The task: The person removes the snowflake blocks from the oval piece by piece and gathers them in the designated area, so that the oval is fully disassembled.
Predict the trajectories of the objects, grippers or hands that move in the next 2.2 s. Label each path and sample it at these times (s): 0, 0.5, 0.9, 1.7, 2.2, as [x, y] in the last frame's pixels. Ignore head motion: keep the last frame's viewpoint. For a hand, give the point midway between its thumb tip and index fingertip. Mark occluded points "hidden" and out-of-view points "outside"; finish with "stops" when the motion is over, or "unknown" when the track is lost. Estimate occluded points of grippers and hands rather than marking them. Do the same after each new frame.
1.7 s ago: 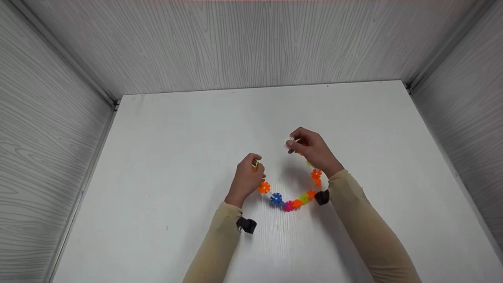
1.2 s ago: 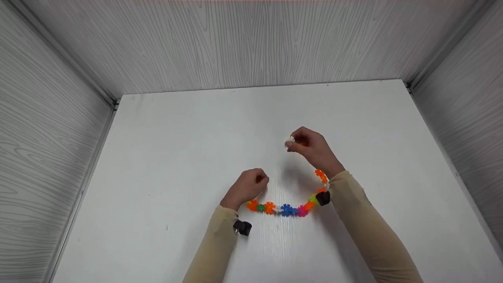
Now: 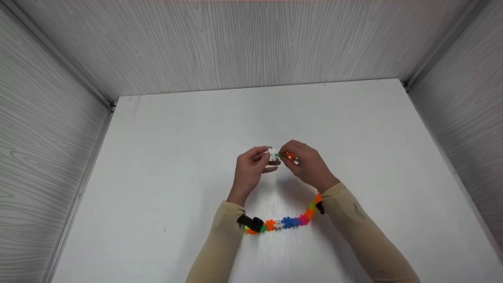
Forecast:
multicolored snowflake block chain: [310, 214] [311, 213] [317, 212] [320, 213] [323, 210]
white snowflake block: [272, 155] [273, 157] [274, 160] [263, 158] [236, 144]
left hand: [269, 147] [268, 150] [271, 152] [259, 152] [231, 140]

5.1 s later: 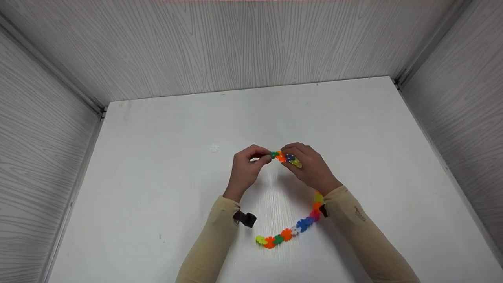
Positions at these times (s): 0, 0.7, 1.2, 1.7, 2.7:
multicolored snowflake block chain: [317, 208] [325, 231] [329, 231] [334, 231] [335, 233]
green snowflake block: [274, 154] [272, 151] [272, 151] [271, 153] [263, 154]

